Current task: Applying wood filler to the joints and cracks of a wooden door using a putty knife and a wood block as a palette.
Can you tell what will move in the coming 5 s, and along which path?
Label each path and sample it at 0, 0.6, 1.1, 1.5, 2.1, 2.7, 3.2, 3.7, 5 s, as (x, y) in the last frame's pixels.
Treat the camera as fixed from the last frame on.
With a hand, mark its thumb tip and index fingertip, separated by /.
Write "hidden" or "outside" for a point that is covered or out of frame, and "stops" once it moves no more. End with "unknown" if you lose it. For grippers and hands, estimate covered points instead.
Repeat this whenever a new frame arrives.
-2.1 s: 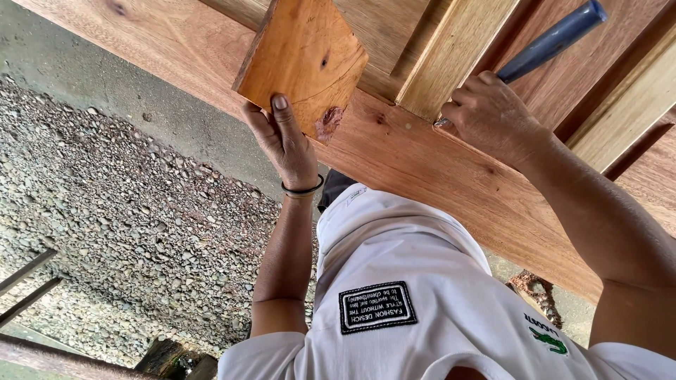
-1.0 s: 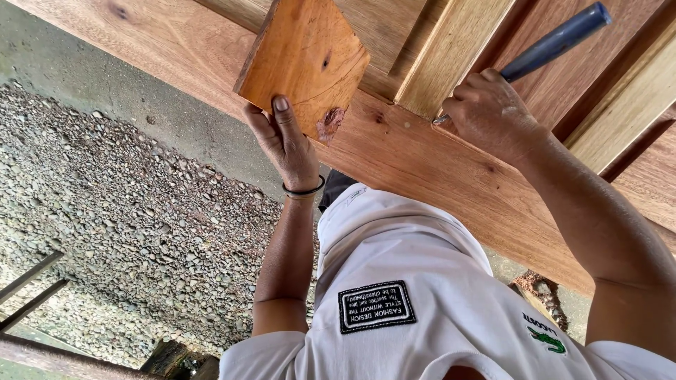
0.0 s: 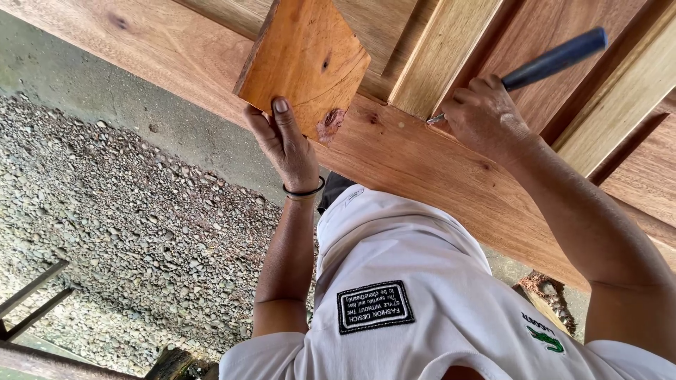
square wood block palette: (303, 65) (312, 64) (310, 67) (308, 73) (306, 77) (303, 83) (314, 81) (313, 80) (316, 77)
blue-handled chisel-like putty knife: (515, 79) (519, 97) (518, 112) (512, 122) (522, 109) (515, 81) (504, 68) (519, 69) (519, 92)
left hand: (283, 103)/(269, 90) (286, 100)/(274, 90) (285, 101)/(275, 92) (277, 110)/(268, 100) (270, 111)/(257, 95) (270, 112)/(255, 101) (278, 113)/(265, 99) (278, 113)/(263, 98) (280, 110)/(270, 102)
right hand: (449, 109)/(456, 113) (451, 117)/(455, 114) (453, 117)/(457, 116) (459, 121)/(453, 113) (463, 122)/(452, 114) (454, 120)/(459, 122) (457, 114)/(461, 117) (463, 110)/(465, 111) (458, 119)/(464, 125)

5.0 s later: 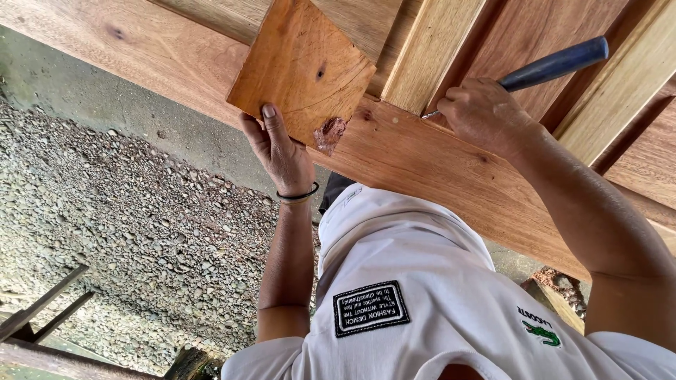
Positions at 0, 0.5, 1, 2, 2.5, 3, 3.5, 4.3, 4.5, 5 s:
square wood block palette: (302, 76) (298, 74) (301, 73) (352, 70) (329, 97) (317, 107) (299, 107) (286, 111) (233, 116) (100, 99)
blue-handled chisel-like putty knife: (513, 81) (483, 123) (469, 171) (482, 183) (482, 193) (467, 183) (437, 177) (431, 168) (444, 174) (378, 192)
left hand: (267, 111)/(258, 103) (262, 113)/(244, 102) (265, 114)/(249, 104) (301, 101)/(282, 84) (281, 132)/(260, 118) (272, 143)/(247, 129) (254, 138)/(227, 125) (241, 145)/(219, 134) (196, 163)/(182, 154) (65, 141)/(74, 126)
right hand: (453, 112)/(459, 117) (443, 132)/(456, 111) (421, 165)/(424, 122) (451, 180)/(455, 161) (448, 176)/(449, 168) (437, 165)/(436, 157) (411, 164)/(428, 123) (402, 160)/(423, 116) (409, 173)/(417, 124) (366, 168)/(360, 168)

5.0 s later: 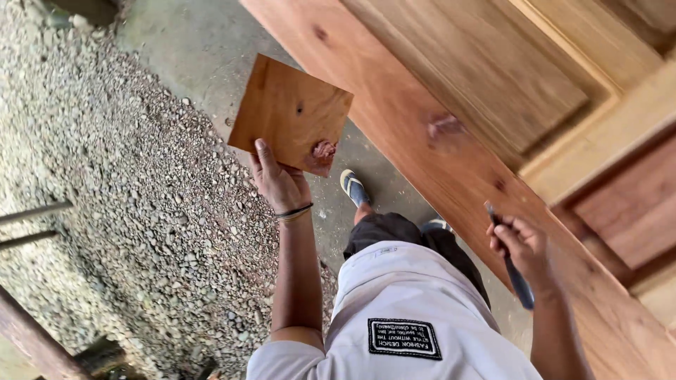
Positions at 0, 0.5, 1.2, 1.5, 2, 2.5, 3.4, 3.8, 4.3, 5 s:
square wood block palette: (289, 116) (205, 74) (71, 27) (55, 10) outside outside outside outside outside outside
blue-handled chisel-like putty knife: (508, 254) (372, 155) (248, 15) outside outside outside outside outside outside outside
left hand: (256, 146)/(252, 134) (187, 98)/(179, 87) (27, 44)/(47, 35) (17, 28)/(27, 17) outside outside outside outside outside outside
right hand: (498, 228)/(490, 227) (361, 126)/(360, 119) outside outside outside outside outside outside outside outside

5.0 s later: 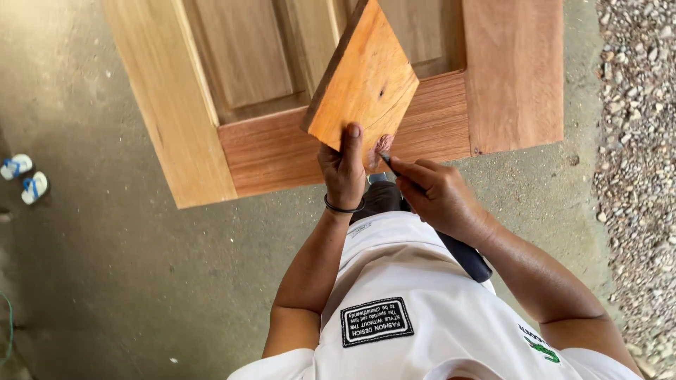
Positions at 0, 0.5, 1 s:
square wood block palette: (363, 84) (401, 72) outside
blue-handled chisel-like putty knife: (432, 215) (447, 199) (517, 118)
left hand: (356, 127)/(342, 106) (390, 112)/(379, 91) outside
right hand: (402, 178)/(390, 161) (417, 166)/(408, 151) (494, 111)/(486, 99)

